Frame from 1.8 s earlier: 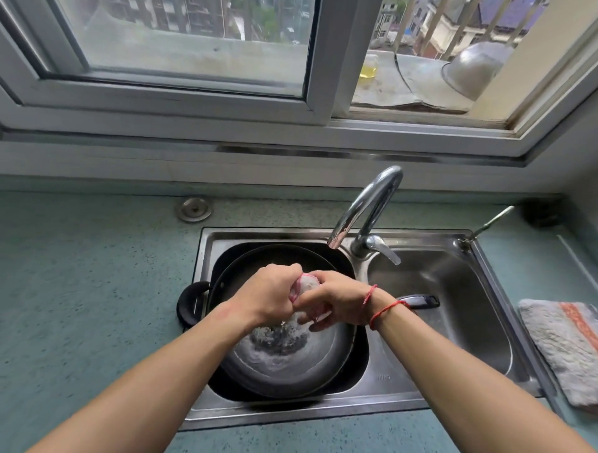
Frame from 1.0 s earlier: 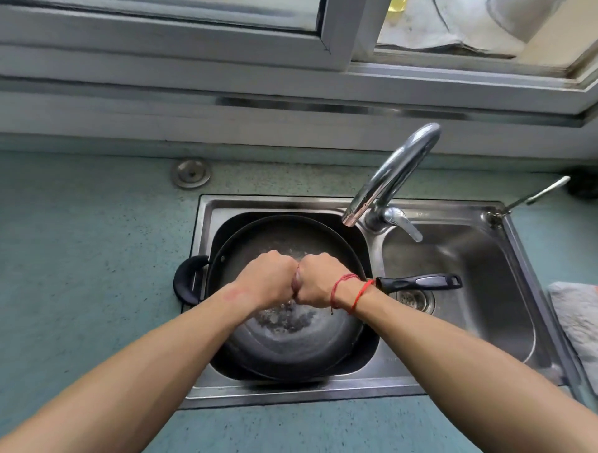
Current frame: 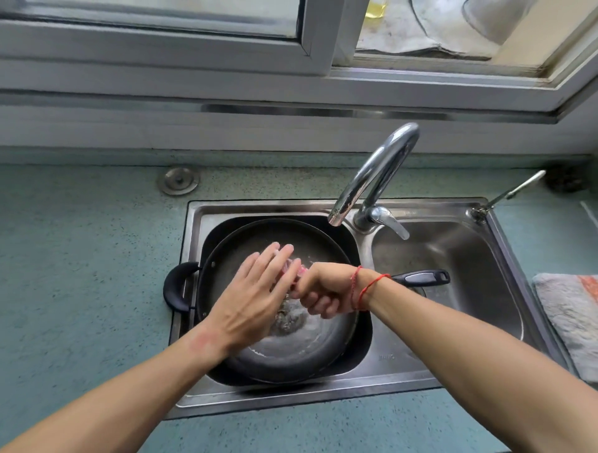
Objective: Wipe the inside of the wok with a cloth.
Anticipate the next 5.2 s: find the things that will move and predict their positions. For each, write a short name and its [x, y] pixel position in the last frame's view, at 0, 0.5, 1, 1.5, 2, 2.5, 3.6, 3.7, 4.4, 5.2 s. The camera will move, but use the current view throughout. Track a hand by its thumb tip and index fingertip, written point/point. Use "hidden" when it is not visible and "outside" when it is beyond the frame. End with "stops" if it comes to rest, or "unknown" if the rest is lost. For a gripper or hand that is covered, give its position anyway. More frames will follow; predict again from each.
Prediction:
white dishcloth with pink stripes: [298, 274] [293, 280] [288, 285] [286, 274] [288, 291] [281, 283] [226, 278] [204, 274] [155, 281] [143, 264]
left hand: [274, 290]/[294, 261] [286, 287]/[279, 278] [285, 306]/[277, 301] [303, 301]/[281, 289] [298, 319]/[283, 302] [291, 303]/[289, 291] [253, 286]/[243, 292] [229, 283]/[218, 294] [178, 285]/[170, 299] [166, 276]/[160, 289]
right hand: [295, 299]/[302, 293] [287, 308]/[303, 294] [288, 284]/[295, 280] [281, 259]/[300, 262] [288, 279]/[300, 277] [302, 285]/[297, 265] [345, 285]/[344, 291] [367, 283]/[366, 291] [390, 277]/[395, 290] [394, 268]/[405, 275]

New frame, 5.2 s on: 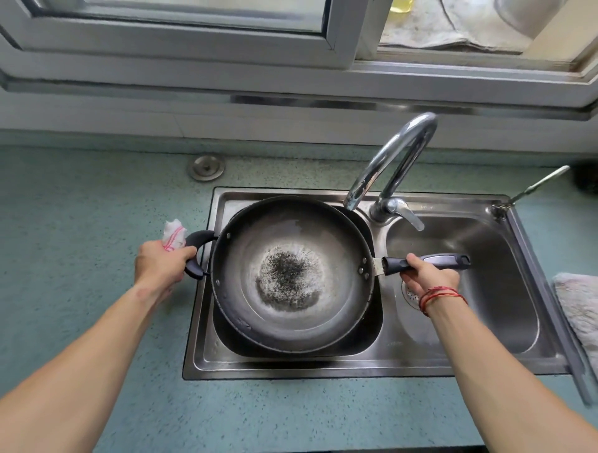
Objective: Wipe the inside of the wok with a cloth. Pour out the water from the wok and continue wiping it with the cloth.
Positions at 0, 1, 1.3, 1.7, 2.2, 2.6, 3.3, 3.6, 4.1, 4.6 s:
black wok with two handles: [292, 275] [294, 217] [294, 206] [288, 191] [285, 182] [282, 181] [288, 216] [295, 250] [295, 272] [294, 277]
white dishcloth with pink stripes: [174, 239] [162, 207] [161, 206] [154, 199] [155, 200] [154, 203] [160, 214] [170, 226] [181, 242] [181, 247]
left hand: [193, 251]/[187, 262] [186, 220]/[174, 221] [188, 219]/[172, 214] [182, 211]/[163, 203] [181, 212]/[161, 207] [175, 213]/[160, 208] [188, 231]/[173, 225] [194, 242]/[191, 247] [202, 253]/[192, 259] [199, 255]/[189, 262]
right hand: [407, 257]/[418, 264] [422, 210]/[429, 213] [423, 208]/[426, 205] [421, 201]/[422, 197] [417, 198]/[418, 192] [410, 194]/[416, 190] [410, 214]/[410, 211] [414, 232]/[418, 235] [404, 260]/[411, 256] [404, 265]/[410, 266]

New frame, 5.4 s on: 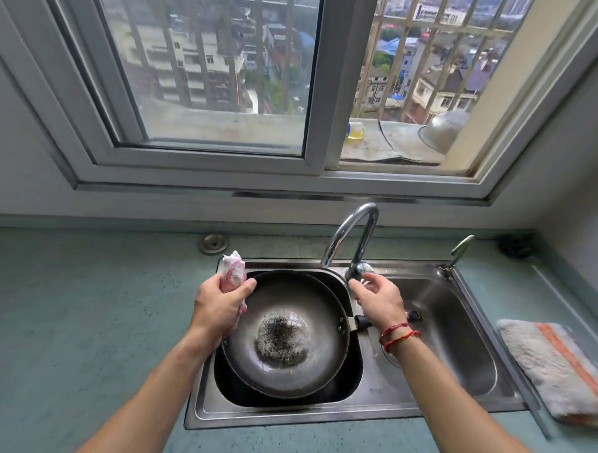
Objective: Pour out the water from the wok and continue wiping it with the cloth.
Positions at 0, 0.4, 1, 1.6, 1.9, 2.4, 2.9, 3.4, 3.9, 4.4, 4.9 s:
white dishcloth with pink stripes: [233, 278] [274, 278] [275, 284] [277, 274] [290, 277] [293, 271] [267, 265] [272, 278] [279, 281] [296, 300] [287, 296]
left hand: [255, 281]/[244, 289] [282, 264]/[277, 271] [271, 265]/[285, 270] [277, 260]/[279, 260] [276, 258]/[280, 264] [265, 255]/[269, 265] [203, 241]/[208, 245] [223, 253]/[221, 257] [244, 261]/[240, 268] [275, 308]/[287, 291] [278, 285]/[266, 281]
right hand: [348, 280]/[355, 275] [290, 278]/[288, 278] [286, 279]/[292, 280] [282, 264]/[287, 257] [296, 264]/[301, 252] [291, 254]/[297, 259] [312, 259]/[323, 252] [315, 261]/[303, 255] [310, 251]/[287, 253] [298, 279]/[287, 262] [292, 284]/[289, 276]

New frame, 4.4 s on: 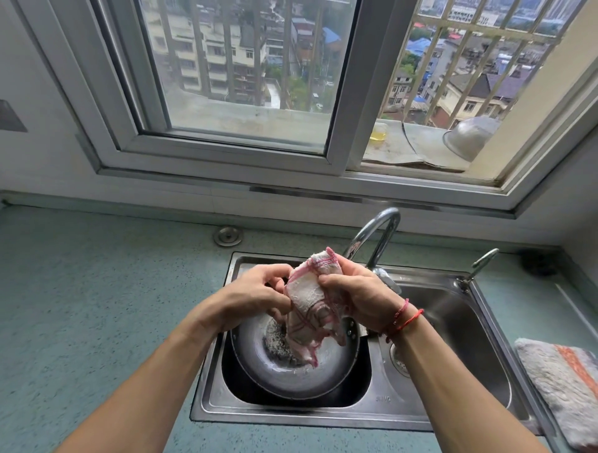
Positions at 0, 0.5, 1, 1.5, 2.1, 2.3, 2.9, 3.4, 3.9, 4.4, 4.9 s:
white dishcloth with pink stripes: [313, 304] [304, 298] [292, 310] [313, 332] [285, 340] [281, 342] [282, 310] [302, 359] [262, 320] [316, 359] [249, 337]
left hand: [291, 310]/[305, 294] [296, 287]/[284, 281] [279, 300]/[283, 280] [235, 306]/[236, 305] [226, 288]/[216, 302] [228, 288]/[214, 302] stops
right hand: [317, 283]/[306, 264] [310, 287]/[306, 277] [294, 298]/[280, 298] [310, 326]/[308, 325] [284, 354]/[287, 340] [284, 355]/[284, 342] [284, 314]/[285, 311] [307, 360]/[303, 357] [267, 320]/[262, 318] [315, 360]/[315, 348] [259, 340]/[252, 338]

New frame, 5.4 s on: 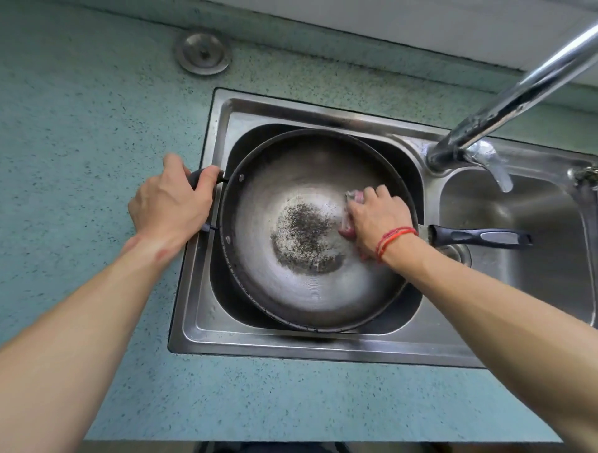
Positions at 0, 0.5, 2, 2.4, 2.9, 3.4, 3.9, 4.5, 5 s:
white dishcloth with pink stripes: [352, 218] [273, 282] [246, 242] [310, 182] [275, 265] [345, 204] [292, 305] [261, 175] [371, 202]
right hand: [351, 226]/[353, 200] [279, 290]/[271, 280] [257, 244]/[250, 245] [314, 210]/[317, 178] [281, 278]/[278, 262] [350, 218]/[347, 189] [286, 307]/[293, 300] [267, 173]/[259, 168] [382, 213]/[378, 201]

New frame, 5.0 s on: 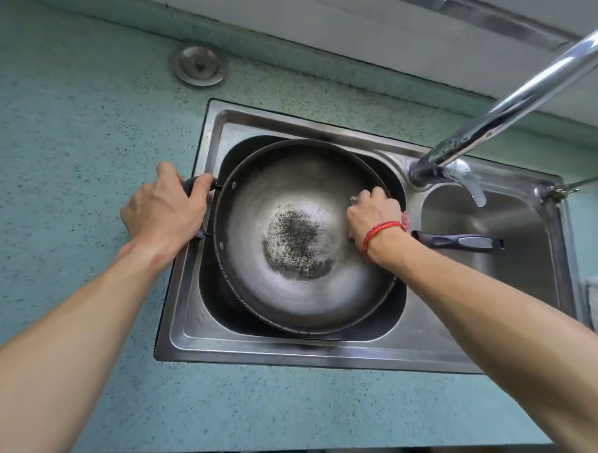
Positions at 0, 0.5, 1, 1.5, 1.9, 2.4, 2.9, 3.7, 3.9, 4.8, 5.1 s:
white dishcloth with pink stripes: [358, 213] [262, 284] [257, 205] [241, 185] [223, 245] [282, 328] [368, 302] [375, 182] [358, 165] [228, 154] [282, 140]
left hand: [204, 169]/[179, 185] [203, 169]/[175, 183] [201, 168]/[177, 183] [191, 167]/[176, 184] stops
right hand: [368, 224]/[364, 213] [268, 292]/[264, 277] [263, 188]/[267, 187] [245, 167]/[248, 167] [210, 236]/[223, 240] [287, 339]/[280, 324] [371, 305]/[363, 298] [382, 185]/[380, 177] [365, 164]/[362, 156] [236, 163]/[239, 155] [296, 143]/[300, 142]

